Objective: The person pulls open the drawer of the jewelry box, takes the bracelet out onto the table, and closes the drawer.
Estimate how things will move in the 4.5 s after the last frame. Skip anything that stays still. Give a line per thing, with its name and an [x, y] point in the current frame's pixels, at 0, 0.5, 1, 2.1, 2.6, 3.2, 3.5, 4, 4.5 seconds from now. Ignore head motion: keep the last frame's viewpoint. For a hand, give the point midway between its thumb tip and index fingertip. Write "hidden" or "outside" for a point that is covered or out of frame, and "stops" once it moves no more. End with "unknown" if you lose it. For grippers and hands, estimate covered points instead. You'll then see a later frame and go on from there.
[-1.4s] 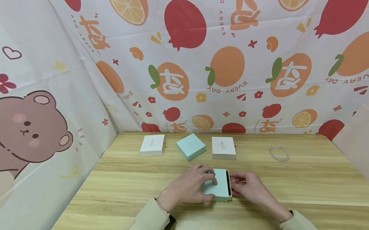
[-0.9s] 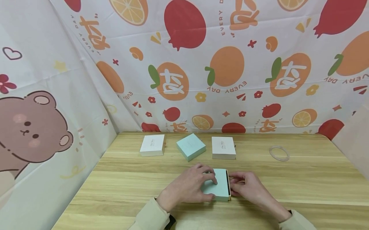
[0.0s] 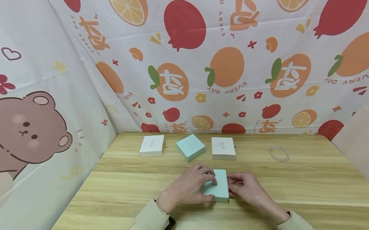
mint green jewelry box: [215, 185] [215, 185] [215, 185] [249, 177] [261, 160] [262, 153] stops
left hand: [205, 193] [206, 193] [207, 194] [241, 184] [255, 166] [258, 158] [259, 157] [231, 154] [215, 162]
right hand: [217, 182] [216, 182] [233, 182] [265, 184] [270, 184] [271, 184] [270, 184] [269, 185] [259, 182]

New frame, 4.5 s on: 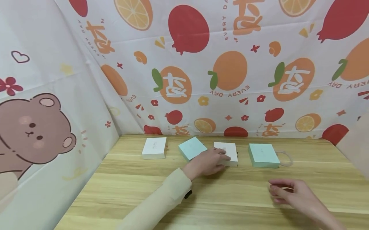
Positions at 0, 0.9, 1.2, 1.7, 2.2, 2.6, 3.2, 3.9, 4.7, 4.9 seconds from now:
white jewelry box: [225, 154] [220, 178] [218, 180] [210, 194] [208, 197] [207, 196] [207, 195] [208, 195] stops
left hand: [218, 165] [209, 183] [208, 186] [199, 200] [199, 204] [198, 201] stops
right hand: [262, 186] [247, 188] [241, 189] [221, 190] [212, 195] [212, 196] [212, 197] [215, 197] [220, 197] [221, 197]

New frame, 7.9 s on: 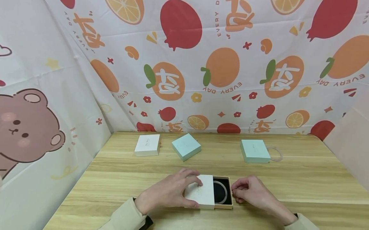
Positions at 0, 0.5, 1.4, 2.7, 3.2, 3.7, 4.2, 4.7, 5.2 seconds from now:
pale purple bangle bracelet: [219, 192] [219, 192] [219, 192] [219, 192] [219, 192] [219, 192] [222, 191] [225, 191] [228, 192]
right hand: [223, 194] [224, 194] [225, 194] [227, 194] [229, 191] [217, 186] [214, 186] [218, 185] [225, 185]

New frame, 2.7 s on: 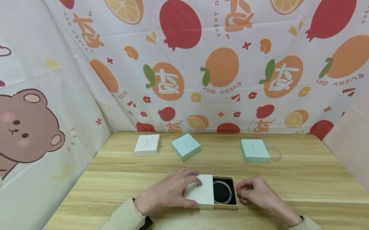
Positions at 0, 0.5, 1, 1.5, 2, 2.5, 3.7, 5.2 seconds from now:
pale purple bangle bracelet: [222, 192] [222, 192] [222, 192] [222, 192] [224, 191] [227, 191] [227, 178] [227, 164]
right hand: [227, 194] [229, 191] [217, 185] [213, 185] [218, 184] [224, 185] [226, 175] [227, 161]

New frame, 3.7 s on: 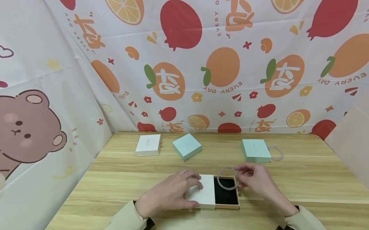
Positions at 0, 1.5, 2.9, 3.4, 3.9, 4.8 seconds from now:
pale purple bangle bracelet: [228, 178] [229, 164] [230, 162] [230, 159] [231, 157] [232, 155]
right hand: [227, 175] [228, 161] [226, 162] [223, 169] [221, 168] [224, 179]

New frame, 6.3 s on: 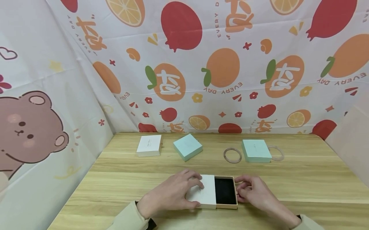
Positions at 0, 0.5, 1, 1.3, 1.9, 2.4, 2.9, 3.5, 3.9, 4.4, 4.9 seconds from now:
white jewelry box: [212, 191] [211, 191] [210, 191] [209, 191] [208, 191] [208, 191] [207, 191] [206, 191] stops
right hand: [227, 188] [226, 188] [225, 188] [223, 188] [221, 188] [219, 187] [217, 187] [216, 187] [215, 187] [213, 187] [210, 188]

